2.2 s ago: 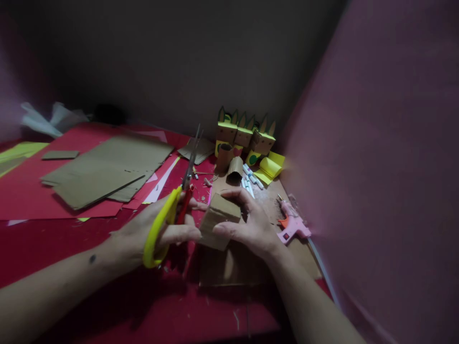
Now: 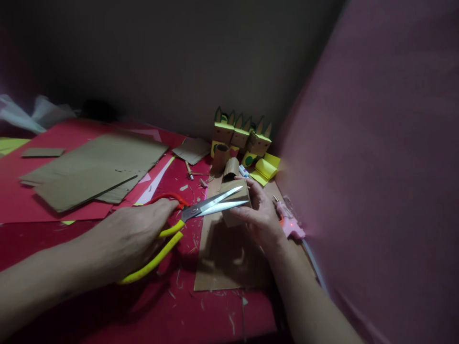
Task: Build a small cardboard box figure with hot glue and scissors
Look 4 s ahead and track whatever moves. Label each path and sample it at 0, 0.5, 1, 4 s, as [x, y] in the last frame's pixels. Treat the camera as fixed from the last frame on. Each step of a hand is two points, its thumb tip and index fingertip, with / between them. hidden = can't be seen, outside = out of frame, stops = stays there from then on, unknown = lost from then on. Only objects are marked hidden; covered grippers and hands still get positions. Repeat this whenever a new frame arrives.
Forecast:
left hand: [176, 225]/[171, 229] [168, 225]/[169, 226] [169, 224]/[167, 227] [169, 233]/[170, 231]

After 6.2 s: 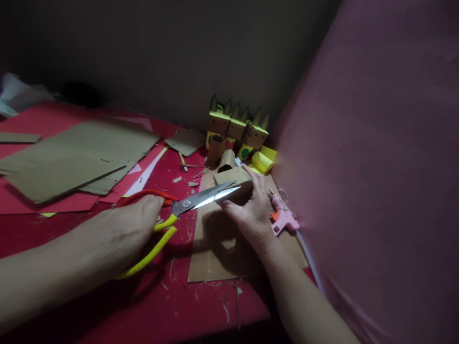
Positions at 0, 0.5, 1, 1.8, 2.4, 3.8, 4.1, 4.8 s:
scissors with red and yellow handles: hidden hidden [173, 209] [175, 210] [177, 211] [160, 185] [158, 189] [149, 204]
small cardboard box: [232, 185] [232, 187] [233, 187] [234, 186] [227, 190] [231, 188] [231, 189] [235, 196]
right hand: [219, 195]/[238, 164] [217, 197]/[239, 162] [216, 198]/[239, 161] [217, 197]/[239, 162] [212, 202]/[235, 163] [221, 201]/[238, 166] [236, 195]/[244, 166] [246, 181]/[238, 175]

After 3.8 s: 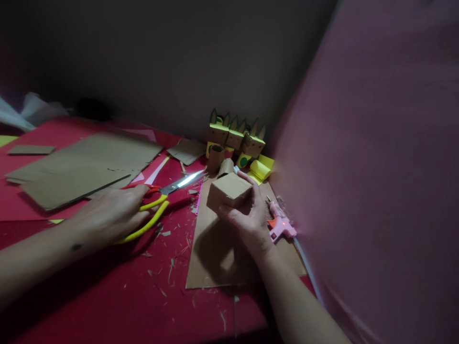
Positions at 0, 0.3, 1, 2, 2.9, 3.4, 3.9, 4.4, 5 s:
scissors with red and yellow handles: [162, 193] [160, 197] [152, 211] stops
small cardboard box: [229, 196] [229, 196] [233, 203] [214, 200] [211, 210] [210, 212] [211, 213] [220, 213] [218, 208]
right hand: [219, 208]/[236, 175] [233, 202]/[241, 175] [243, 189]/[235, 184] [220, 207]/[224, 179] [235, 185]/[212, 179] [236, 187]/[206, 183] [235, 188]/[207, 186] [237, 192]/[221, 176] [234, 198]/[232, 176]

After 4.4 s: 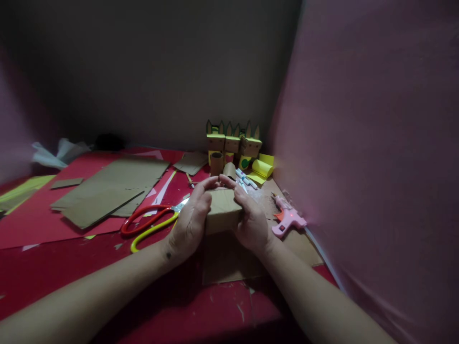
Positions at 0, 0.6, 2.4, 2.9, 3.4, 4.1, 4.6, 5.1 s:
small cardboard box: [223, 210] [221, 206] [215, 205] [216, 192] stops
left hand: [213, 189]/[220, 180] [225, 221]/[221, 187] [209, 190]/[216, 194] [209, 194]/[220, 190] [209, 210]/[211, 182] [209, 213]/[217, 189] [209, 202]/[209, 183] [207, 195]/[211, 189]
right hand: [235, 188]/[220, 177] [234, 194]/[231, 176] [224, 189]/[217, 198] [217, 199]/[223, 182] [217, 210]/[228, 175] [212, 210]/[229, 176] [223, 195]/[220, 191] [226, 194]/[224, 191]

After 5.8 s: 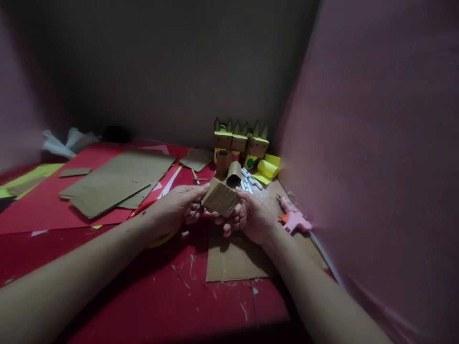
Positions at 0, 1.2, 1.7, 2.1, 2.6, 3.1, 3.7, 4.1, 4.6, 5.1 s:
small cardboard box: [220, 198] [224, 188] [226, 192] stops
left hand: [216, 184]/[218, 201] [221, 193]/[220, 207] [211, 182]/[215, 188] [216, 187]/[222, 192] [217, 188]/[225, 188] [218, 191]/[226, 187] [219, 198]/[226, 187] [219, 198]/[224, 186] stops
right hand: [233, 187]/[216, 207] [243, 179]/[224, 188] [235, 187]/[231, 181] [232, 192]/[230, 178] stops

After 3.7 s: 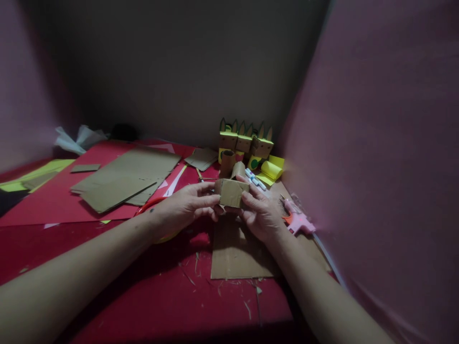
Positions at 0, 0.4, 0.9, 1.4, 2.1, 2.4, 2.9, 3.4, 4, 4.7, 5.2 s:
small cardboard box: [231, 193] [232, 193] [232, 193] [232, 193] [232, 197] [232, 194] [235, 195] [231, 202] [230, 203] [232, 195] [233, 192]
left hand: [225, 197]/[231, 186] [224, 196]/[230, 185] [223, 199]/[229, 185] [222, 198]/[227, 184] [225, 201]/[228, 185] [221, 189]/[225, 188] [215, 190]/[214, 188] [217, 199]/[215, 190] [219, 217]/[221, 187] [227, 204]/[226, 190] [228, 206]/[227, 187]
right hand: [240, 192]/[237, 177] [240, 191]/[237, 177] [241, 192]/[237, 175] [240, 193]/[235, 176] [240, 197]/[237, 178] [242, 193]/[238, 178] [241, 206]/[244, 184] [237, 215]/[234, 183] [237, 215]/[233, 186] [237, 199]/[240, 183] [237, 194]/[241, 182]

